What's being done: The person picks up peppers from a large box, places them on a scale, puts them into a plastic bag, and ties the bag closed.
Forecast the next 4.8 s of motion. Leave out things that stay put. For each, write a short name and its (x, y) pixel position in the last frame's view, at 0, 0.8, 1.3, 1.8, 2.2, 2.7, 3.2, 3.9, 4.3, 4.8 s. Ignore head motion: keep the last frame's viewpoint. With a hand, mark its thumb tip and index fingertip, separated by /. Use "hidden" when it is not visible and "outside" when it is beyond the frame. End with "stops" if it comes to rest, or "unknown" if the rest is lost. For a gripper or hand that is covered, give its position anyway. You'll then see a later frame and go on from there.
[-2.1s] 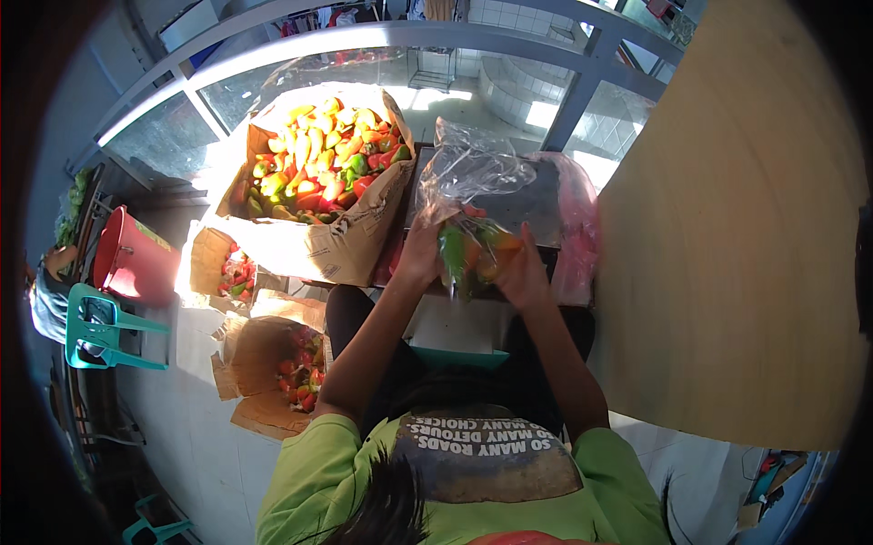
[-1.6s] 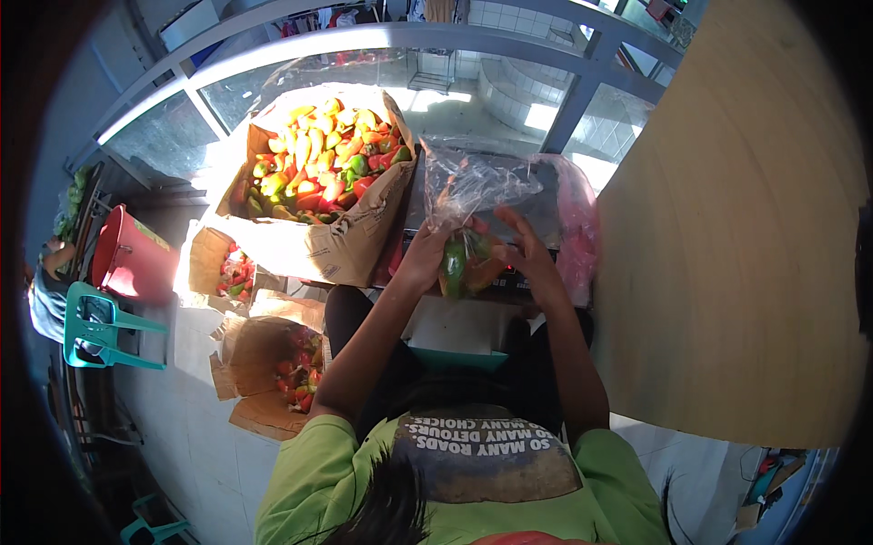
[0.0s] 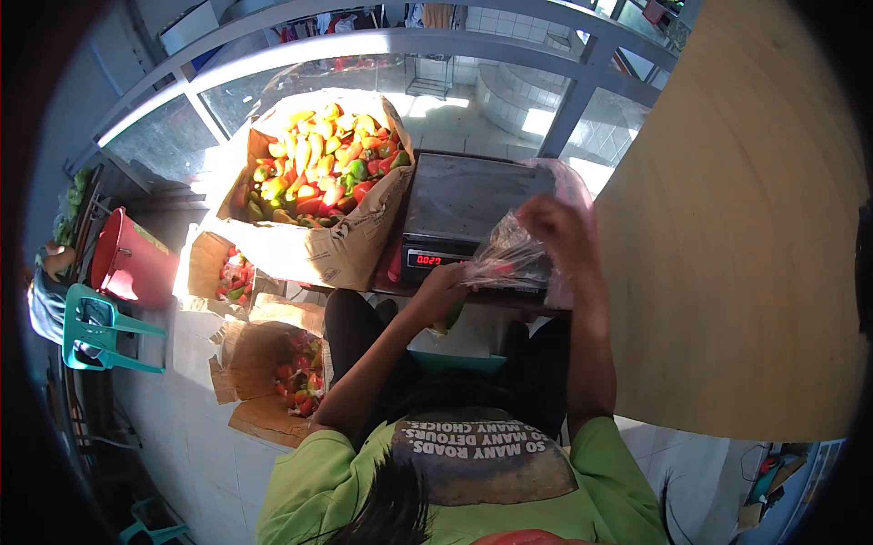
clear plastic bag of peppers: (461, 293) (450, 316) (458, 282) (514, 301) (457, 251) (503, 322) (509, 268) (495, 305) (519, 290) (473, 312)
left hand: (469, 280)/(477, 278) (475, 290)/(480, 275) (455, 279)/(459, 268) (506, 258)/(500, 253) (469, 235)/(456, 234) (510, 293)/(512, 278) (486, 234)/(478, 231) (498, 246)/(496, 241) (479, 251)/(473, 250) (489, 285)/(483, 273)
right hand: (523, 229)/(526, 205) (480, 283)/(469, 263) (502, 311)/(510, 307) (521, 251)/(513, 236) (480, 273)/(474, 275) (514, 259)/(505, 263) (495, 268)/(482, 294) (510, 273)/(482, 269) (510, 298)/(484, 306) (520, 279)/(519, 274)

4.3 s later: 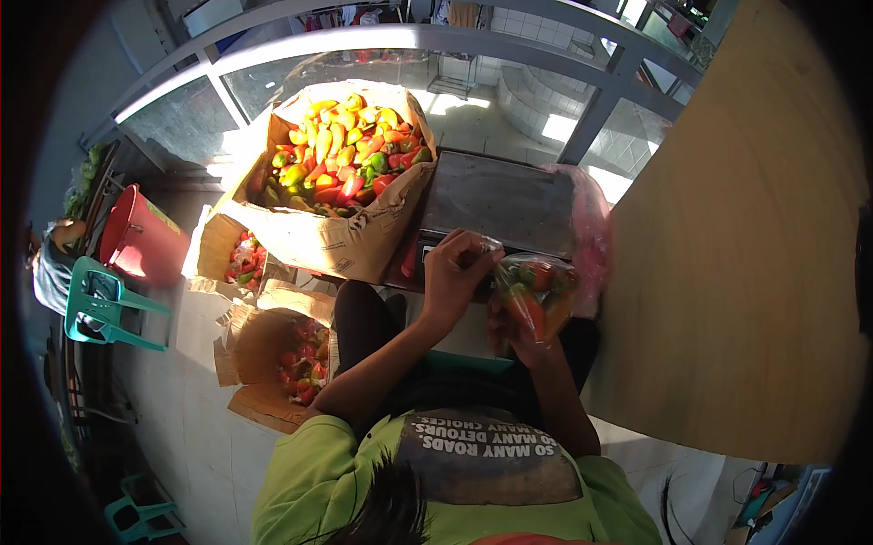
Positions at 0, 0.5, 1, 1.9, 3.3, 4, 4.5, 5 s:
clear plastic bag of peppers: (533, 294) (487, 312) (542, 294) (493, 258) (497, 267) (503, 276) stops
left hand: (497, 252)/(491, 251) (505, 287)/(500, 274) (517, 251)/(514, 253) (496, 253)/(495, 241) (493, 262)/(494, 237) (503, 247)/(502, 239) (507, 242)/(498, 230) (504, 254)/(508, 238)
right hand: (525, 302)/(498, 307) (536, 283)/(536, 278) (513, 270)/(500, 272) (513, 234)/(514, 235) (502, 244)/(509, 233) (514, 250)/(518, 243) (522, 245)/(534, 230) (520, 248)/(530, 243)

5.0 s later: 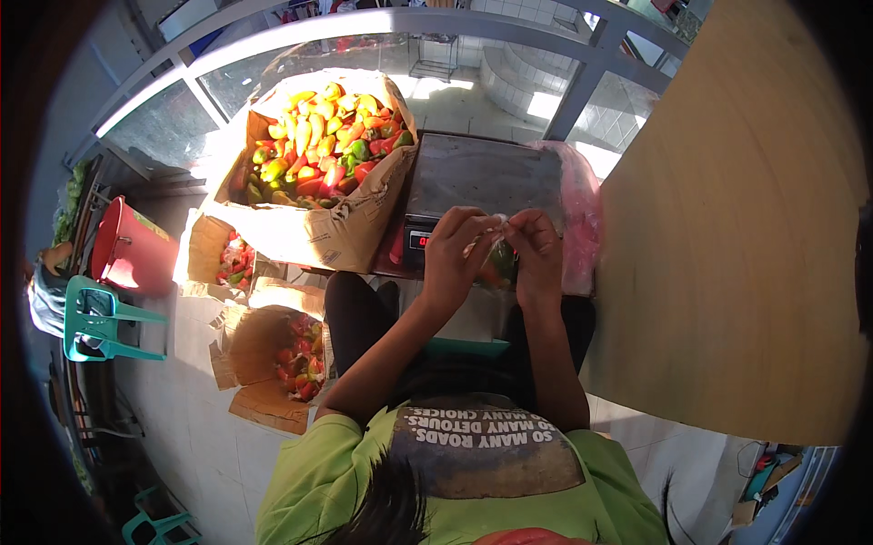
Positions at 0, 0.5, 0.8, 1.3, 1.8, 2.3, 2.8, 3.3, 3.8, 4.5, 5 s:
clear plastic bag of peppers: (495, 263) (491, 271) (477, 275) (497, 275) (503, 286) (490, 304) (316, 306) (302, 358) hidden hidden hidden
empty clear plastic bag: hidden hidden hidden hidden hidden hidden hidden hidden (581, 263) (577, 201) (511, 260)
left hand: (490, 234)/(493, 219) (484, 236)/(487, 227) (479, 230)/(480, 220) (494, 259)/(494, 244) (492, 270)/(498, 268) (490, 277)/(493, 276) (300, 286)/(299, 297) (281, 350)/(282, 353) (291, 325)/(292, 324) (419, 279)/(417, 259) (517, 253)/(512, 247)
right hand: (507, 227)/(516, 222) (499, 235)/(500, 230) (492, 236)/(496, 233) (498, 248)/(496, 254) (510, 257)/(508, 267) (519, 248)/(516, 259) (577, 274)/(579, 280) (566, 278)/(571, 272) (603, 250)/(603, 242) (624, 211)/(620, 208) (539, 238)/(540, 216)

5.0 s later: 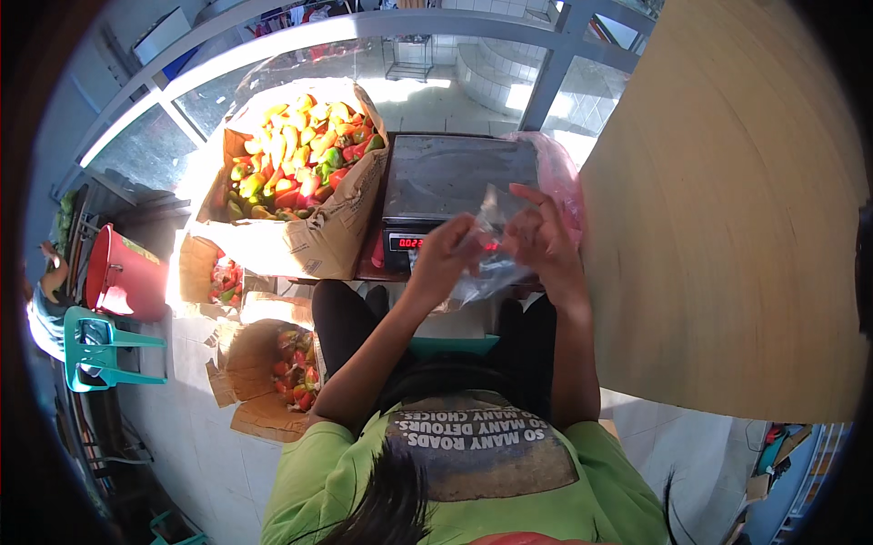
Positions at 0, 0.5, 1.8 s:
empty clear plastic bag: (488, 253) (435, 255) (438, 287)
left hand: (494, 246)/(490, 240) (345, 196)/(356, 201) (421, 231)/(425, 233)
right hand: (513, 229)/(514, 207) (534, 239)/(532, 241) (478, 229)/(478, 237)

